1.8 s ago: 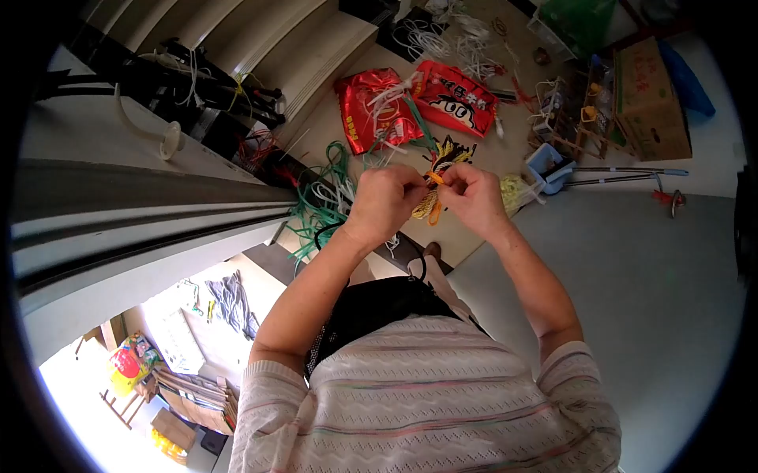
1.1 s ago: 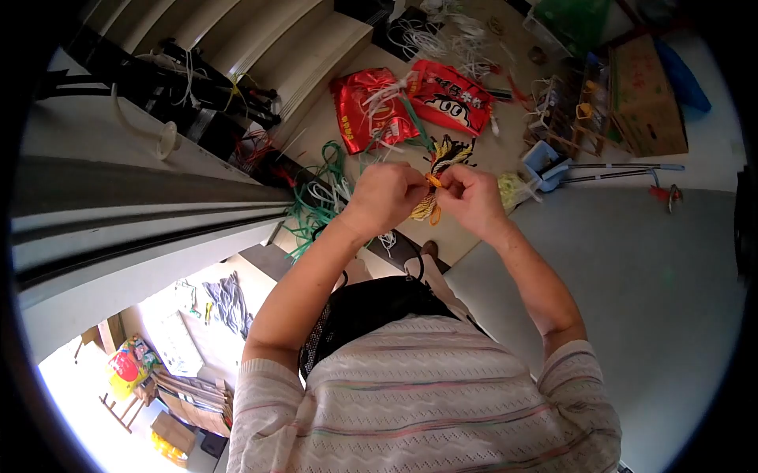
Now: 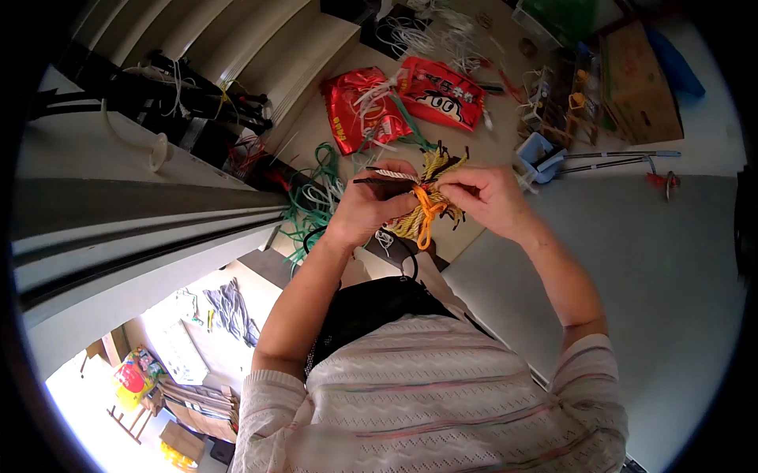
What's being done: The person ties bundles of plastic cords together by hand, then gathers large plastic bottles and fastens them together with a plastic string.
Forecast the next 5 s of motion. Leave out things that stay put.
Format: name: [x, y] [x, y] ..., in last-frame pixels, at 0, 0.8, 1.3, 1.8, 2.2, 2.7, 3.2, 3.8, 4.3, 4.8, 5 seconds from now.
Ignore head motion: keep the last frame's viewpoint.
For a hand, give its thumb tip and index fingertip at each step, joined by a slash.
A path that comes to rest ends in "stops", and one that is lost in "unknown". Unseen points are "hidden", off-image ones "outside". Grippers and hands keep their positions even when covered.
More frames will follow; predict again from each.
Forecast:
large bundle of yellow, red and brown cords with orange tie: [424, 199] [424, 213] [423, 216] [425, 207] [428, 211] [422, 205] [358, 204] [399, 249] [377, 234] [379, 228] [385, 229]
left hand: [417, 202]/[413, 174] [418, 214]/[423, 187] [421, 212]/[425, 197] [421, 211]/[424, 190] [436, 208]/[442, 191] [419, 201]/[426, 185] [356, 206]/[353, 197] [402, 254]/[402, 251] [390, 242]/[387, 240] [391, 240]/[385, 238] [396, 239]/[396, 237]
right hand: [446, 191]/[441, 185] [443, 217]/[439, 206] [445, 218]/[446, 208] [449, 216]/[452, 209] [444, 219]/[449, 214] [456, 188]/[458, 190] [445, 253]/[448, 247] [430, 243]/[430, 245] [398, 217]/[394, 215] [394, 216]/[394, 215] [409, 202]/[405, 203]

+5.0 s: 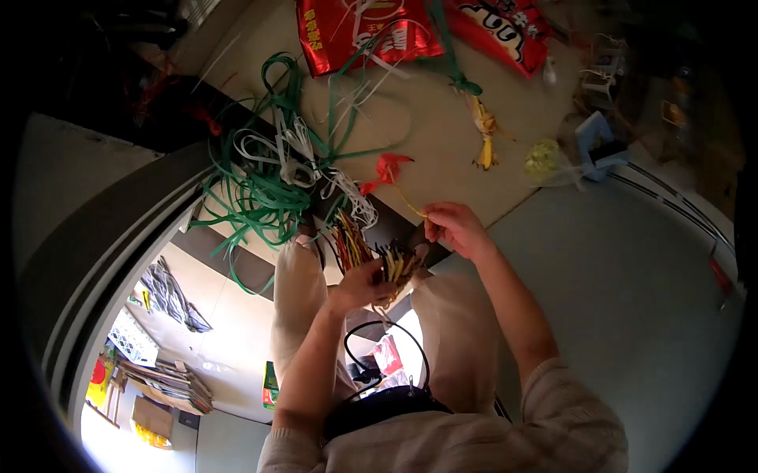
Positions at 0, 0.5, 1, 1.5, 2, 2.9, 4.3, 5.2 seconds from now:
large bundle of yellow, red and brown cords with orange tie: [377, 258] [424, 354] hidden hidden hidden hidden hidden hidden
single yellow cord: [410, 205] [536, 418] hidden hidden hidden hidden hidden hidden
left hand: [396, 287]/[395, 274] [401, 369]/[407, 319] unknown
right hand: [433, 216]/[424, 214] [557, 391]/[551, 380] unknown

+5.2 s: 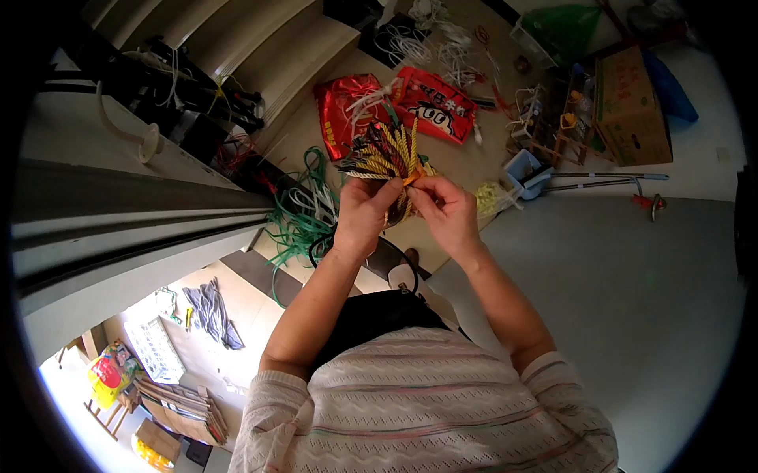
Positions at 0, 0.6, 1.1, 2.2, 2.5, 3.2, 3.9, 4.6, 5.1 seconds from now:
large bundle of yellow, red and brown cords with orange tie: [394, 169] [400, 182] [406, 194] [419, 191] [417, 195] [416, 187] [426, 195] [432, 173] [506, 140]
left hand: [399, 180]/[401, 167] [400, 182]/[405, 183] [404, 194]/[403, 186] [417, 197]/[411, 189] [413, 199]/[407, 192] [413, 203]/[405, 199] [415, 213]/[411, 204] [425, 188]/[420, 176] [502, 145]/[503, 134]
right hand: [414, 192]/[413, 189] [420, 197]/[422, 184] [420, 212]/[428, 202] [436, 206]/[438, 200] [432, 211]/[436, 205] [436, 207]/[436, 196] [459, 173]/[463, 175] [443, 225]/[443, 209] [502, 159]/[493, 145]

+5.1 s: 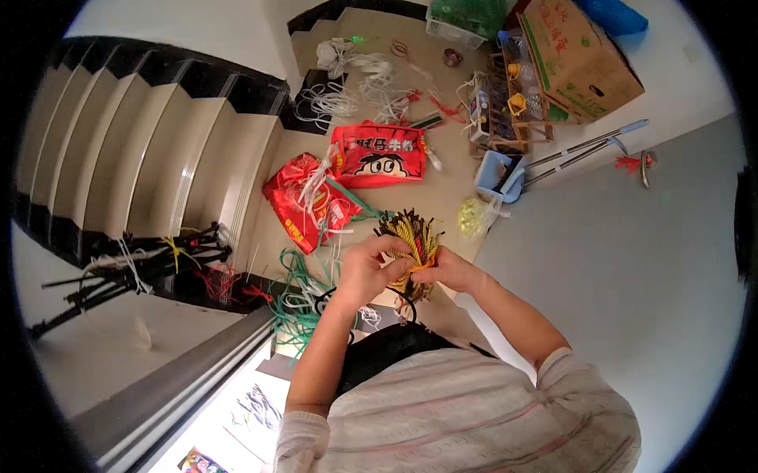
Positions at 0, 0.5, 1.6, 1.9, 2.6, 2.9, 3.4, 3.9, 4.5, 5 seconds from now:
large bundle of yellow, red and brown cords with orange tie: [412, 251] [489, 128] [400, 9] [443, 11] [434, 29] [436, 41] [428, 36] [402, 26] [378, 18] [376, 14]
small bunch of loose red, brown and yellow cords: [400, 50] [400, 50] [400, 50] [400, 50] [400, 50] [400, 50] [400, 50] [400, 50] [396, 50] [386, 30]
left hand: [406, 266]/[403, 250] [475, 121]/[461, 108] [408, 9]/[404, 13] [448, 11]/[446, 14] [443, 28]/[441, 32] [444, 37]/[442, 42] [437, 32]/[438, 35] [414, 23]/[411, 27] [388, 13]/[383, 19] [387, 9]/[383, 14]
right hand: [413, 277]/[403, 256] [492, 129]/[482, 121] [486, 111]/[486, 110] [487, 59]/[488, 66] [466, 67]/[466, 73] [439, 49]/[440, 52] [414, 32]/[414, 34] [412, 32]/[412, 34] [396, 45]/[390, 44] [387, 24]/[384, 25]

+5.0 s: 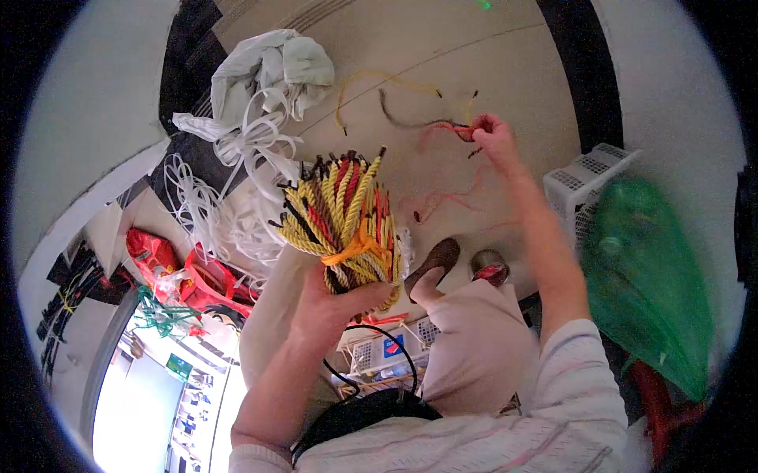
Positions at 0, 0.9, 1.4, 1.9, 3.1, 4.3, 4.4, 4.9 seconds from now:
large bundle of yellow, red and brown cords with orange tie: [343, 234] [315, 237] [400, 317] hidden outside [184, 465] [182, 465] [170, 456]
small bunch of loose red, brown and yellow cords: [459, 129] [437, 169] [488, 349] outside outside [174, 459] [172, 459] [163, 452]
left hand: [391, 288]/[373, 250] [362, 295]/[345, 250] [409, 360]/[409, 322] unknown
right hand: [475, 130]/[467, 118] [444, 200]/[447, 200] [488, 388]/[485, 372] unknown

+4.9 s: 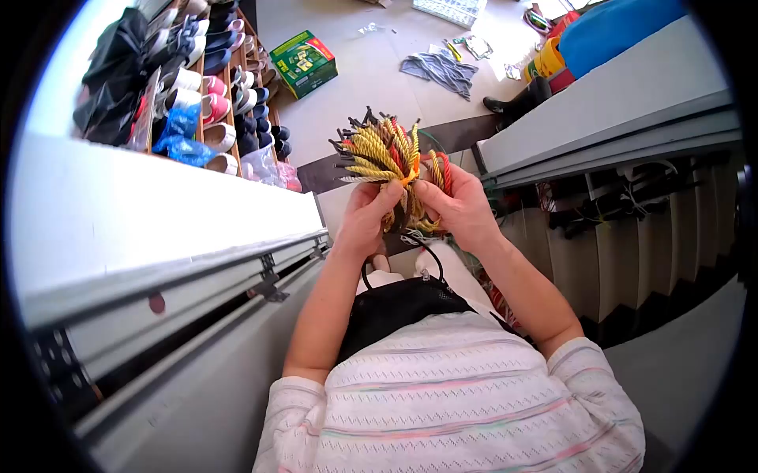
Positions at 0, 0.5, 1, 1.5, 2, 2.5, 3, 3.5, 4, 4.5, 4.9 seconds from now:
large bundle of yellow, red and brown cords with orange tie: [388, 168] [377, 81] outside outside outside [500, 14] [505, 27] [502, 28] [499, 18] stops
small bunch of loose red, brown and yellow cords: [438, 173] [415, 85] [449, 5] outside [488, 4] [507, 21] [510, 40] [509, 37] [506, 27] stops
left hand: [396, 185]/[404, 170] [373, 78]/[388, 79] outside outside outside/[484, 1] [500, 8]/[502, 25] [505, 21]/[501, 37] [500, 24]/[499, 41] [497, 13]/[500, 31] [500, 12]/[502, 27] [495, 10]/[497, 24]
right hand: [419, 179]/[416, 177] [399, 92]/[410, 92] [439, 5]/[449, 11] outside outside/[480, 3] [501, 15]/[503, 21] [502, 33]/[501, 38] [502, 30]/[502, 35] [498, 21]/[497, 25] stops

